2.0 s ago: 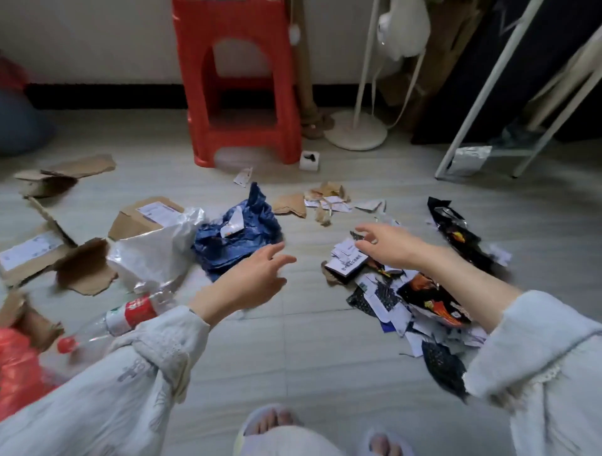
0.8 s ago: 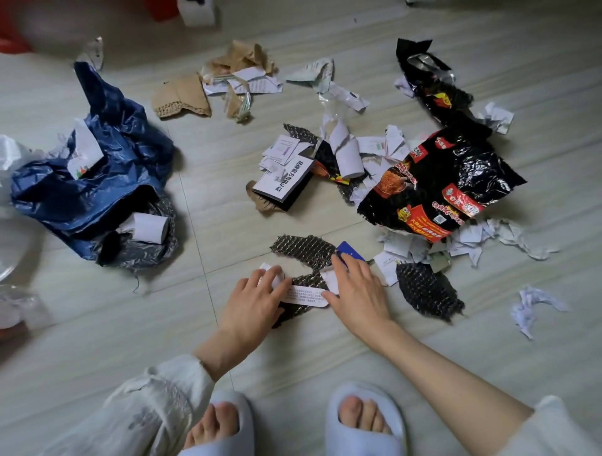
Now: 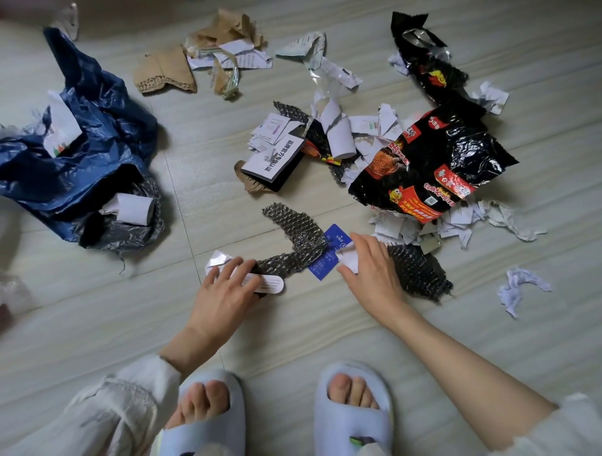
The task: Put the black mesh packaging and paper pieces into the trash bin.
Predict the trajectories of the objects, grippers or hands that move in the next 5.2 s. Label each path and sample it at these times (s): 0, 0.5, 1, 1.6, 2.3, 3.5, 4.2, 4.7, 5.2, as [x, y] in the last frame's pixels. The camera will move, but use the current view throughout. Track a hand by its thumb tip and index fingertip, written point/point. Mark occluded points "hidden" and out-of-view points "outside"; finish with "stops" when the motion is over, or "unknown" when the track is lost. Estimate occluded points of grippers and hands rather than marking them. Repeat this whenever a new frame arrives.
black mesh piece with oval white label: [261, 275] [252, 270] [249, 280] [246, 284] [246, 285] [239, 302] [205, 286] [120, 276] hidden
black mesh piece with blue card and paper: [315, 240] [307, 242] [301, 244] [289, 249] [299, 265] [301, 265] [294, 289] [222, 227] hidden
left hand: [253, 292]/[253, 285] [244, 304]/[243, 283] [237, 287]/[233, 264] [228, 285]/[234, 264] [237, 291]/[242, 264] [237, 299]/[229, 285] [208, 291]/[198, 280] [115, 282]/[98, 259] unknown
right hand: [338, 264]/[350, 229] [328, 265]/[338, 228] [318, 255]/[335, 238] [294, 250]/[309, 243] [314, 270]/[315, 265] [309, 273]/[323, 273] [307, 295]/[309, 291] [233, 258]/[227, 245] unknown

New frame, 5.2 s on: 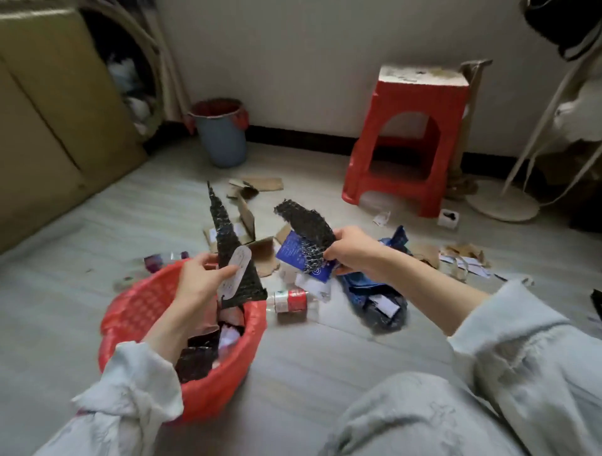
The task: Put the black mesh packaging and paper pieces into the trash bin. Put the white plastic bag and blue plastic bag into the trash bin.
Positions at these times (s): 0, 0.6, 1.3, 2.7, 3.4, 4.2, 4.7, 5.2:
black mesh piece with oval white label: [234, 265] [165, 354] hidden hidden hidden hidden hidden hidden
black mesh piece with blue card and paper: [308, 240] [182, 333] hidden hidden hidden hidden hidden hidden
white plastic bag: [306, 277] [306, 277] [306, 277] [367, 315] [389, 317] [377, 292] [356, 278] [190, 291]
left hand: [238, 270]/[230, 261] [165, 291]/[159, 278] [365, 290]/[367, 282] [373, 282]/[374, 258] [396, 281]/[395, 285] [379, 276]/[387, 260] [346, 267]/[356, 251] [165, 282]/[176, 264]
right hand: [329, 254]/[318, 252] [243, 282]/[256, 278] [444, 289]/[443, 293] [387, 283]/[391, 287] [402, 298]/[397, 296] [391, 307]/[384, 275] [385, 285]/[377, 271] [258, 298]/[248, 274]

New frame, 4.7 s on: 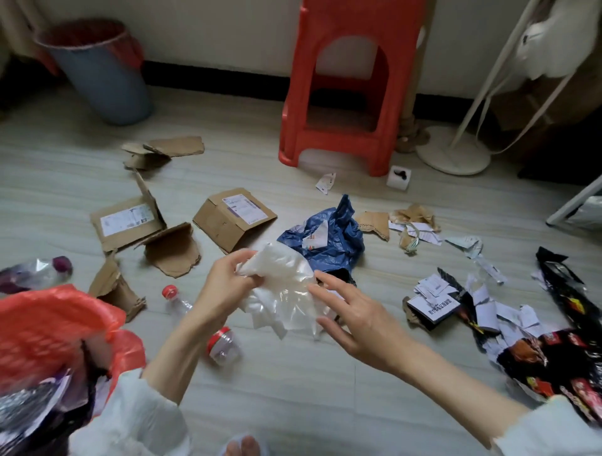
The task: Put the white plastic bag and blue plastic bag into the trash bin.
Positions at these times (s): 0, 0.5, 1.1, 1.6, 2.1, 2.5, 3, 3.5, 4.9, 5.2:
white plastic bag: [282, 290] outside [60, 381] outside outside stops
blue plastic bag: [325, 240] [325, 240] [325, 240] [325, 240] [325, 240] [317, 245] [307, 275] [301, 290] [289, 295] [226, 291]
curled white paper piece: [330, 292] [330, 292] [330, 292] [330, 292] [330, 292] [330, 292] [331, 319] [355, 279] [366, 272] [325, 243]
left hand: [264, 281]/[275, 260] outside [98, 396]/[85, 361] [39, 376]/[43, 357] [232, 288]/[238, 270] [301, 280]/[307, 244] [284, 313]/[290, 304] [298, 309]/[298, 298] [289, 281]/[303, 261] [230, 263]/[245, 246]
right hand: [316, 313]/[307, 286] [101, 379]/[87, 332] [61, 409]/[82, 357] [118, 376]/[93, 327] [292, 301]/[283, 267] [320, 289]/[324, 260] [339, 348]/[342, 323] [355, 283]/[353, 277] [366, 270]/[366, 277] [325, 241]/[329, 251]

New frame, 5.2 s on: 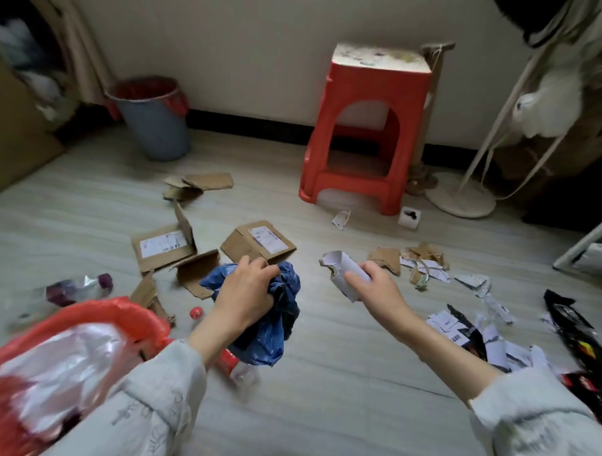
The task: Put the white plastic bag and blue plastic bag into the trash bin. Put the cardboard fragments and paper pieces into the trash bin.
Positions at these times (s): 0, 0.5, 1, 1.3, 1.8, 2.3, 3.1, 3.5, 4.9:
blue plastic bag: [262, 308] [101, 330] [93, 397] [122, 385] [143, 418] [136, 414] [291, 205] stops
curled white paper piece: [344, 273] [147, 298] hidden hidden hidden hidden hidden hidden hidden
trash basket with red liner: [75, 376] [75, 376] [75, 376] [75, 376] [75, 376] [51, 430] [64, 437] [199, 307] [318, 187]
left hand: [264, 286]/[276, 272] [55, 317]/[23, 299] [34, 399]/[37, 359] [140, 403]/[118, 366] [153, 428]/[143, 377] [133, 434]/[127, 395] outside [88, 287]/[108, 286] [355, 177]/[356, 173]
right hand: [345, 271]/[348, 280] [151, 298]/[154, 304] [103, 386]/[115, 335] [133, 383]/[148, 331] [143, 390]/[152, 363] [159, 377]/[167, 351] [161, 371]/[167, 391] [294, 238]/[307, 248] [383, 204]/[376, 202]

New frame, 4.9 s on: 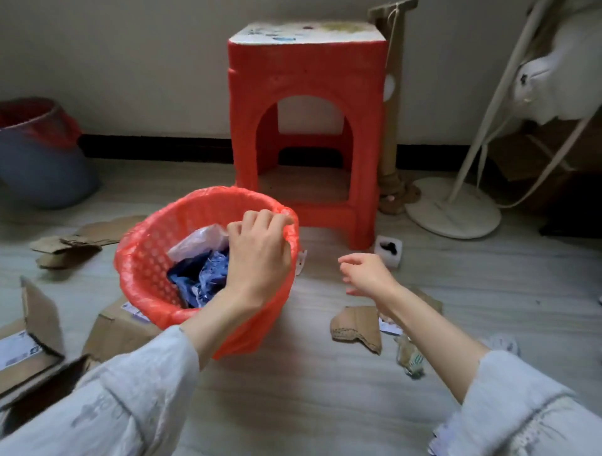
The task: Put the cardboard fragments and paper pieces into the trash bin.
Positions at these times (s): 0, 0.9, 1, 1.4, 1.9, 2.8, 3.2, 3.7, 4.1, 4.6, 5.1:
trash basket with red liner: [209, 268] [225, 264] stops
small white printed paper scrap: [301, 261] [301, 268] [307, 275] [322, 339] [319, 356] [256, 215] [222, 230] stops
flat brown cardboard fragment: [357, 326] [355, 324] [356, 324] [367, 375] [362, 390] [284, 231] [258, 262] stops
crumpled brown paper: [425, 303] [425, 303] [425, 303] [425, 303] [425, 303] [425, 303] [425, 303] [425, 303] [412, 310] [356, 392] [368, 402]
white paper scraps with green-striped strip: [404, 343] [404, 343] [404, 343] [404, 343] [404, 343] [404, 343] [404, 343] [404, 343] [418, 346] [369, 443] [389, 451]
left hand: [280, 237]/[287, 226] [322, 288]/[312, 275] [319, 297]/[317, 286] [308, 388]/[326, 357] [323, 371]/[327, 366] [244, 231]/[242, 218] [297, 284]/[311, 261] [335, 427]/[335, 370] [333, 424]/[335, 367] [320, 414]/[320, 353] outside/[364, 406]
right hand: [344, 265]/[334, 261] [352, 343]/[354, 310] [353, 342]/[355, 311] [366, 391]/[364, 394] [366, 389]/[389, 350] [309, 233]/[311, 225] [353, 294]/[351, 280] [430, 367]/[444, 339] [397, 340]/[408, 313] outside/[351, 401] outside/[382, 426]

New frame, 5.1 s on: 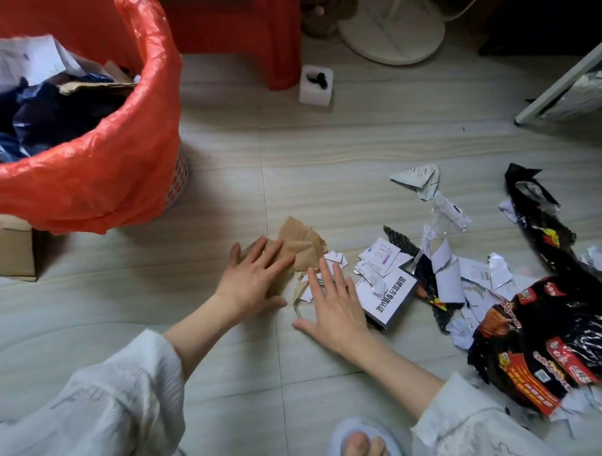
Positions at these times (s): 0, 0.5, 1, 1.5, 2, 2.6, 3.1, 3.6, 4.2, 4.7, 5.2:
crumpled brown paper: [296, 244] [269, 248] [264, 251] [257, 251] outside [86, 31] [57, 52] stops
white paper scraps with green-striped strip: [318, 277] [311, 272] [308, 280] [317, 247] [259, 54] [126, 62] stops
small stack of white paper slips: [378, 260] [378, 260] [378, 260] [378, 260] [378, 260] [378, 260] [378, 256] [279, 287] [269, 290] [261, 295] [260, 281]
white and black printed booklet: [388, 294] [388, 294] [388, 294] [388, 294] [388, 294] [388, 294] [368, 294] [293, 335] [306, 329] [302, 326] [321, 294]
small torn brown cardboard scrap: [353, 311] [353, 311] [353, 311] [353, 311] [353, 311] [353, 311] [353, 311] [296, 385] [299, 411] stops
left hand: [286, 298]/[292, 249] [258, 281]/[254, 267] [239, 289]/[252, 267] [216, 280]/[242, 258] [62, 52]/outside outside [283, 315]/[300, 290] [258, 319]/[280, 282] [278, 354]/[274, 301] [258, 336]/[251, 310] [228, 302]/[244, 286]
right hand: [291, 313]/[310, 260] [295, 298]/[296, 242] [315, 279]/[305, 267] [316, 253]/[313, 239] [187, 1]/[198, 26] [114, 9]/outside [344, 298]/[376, 259] [306, 363]/[285, 330] [318, 356]/[308, 324] [310, 328]/[327, 297] [334, 290]/[329, 288]

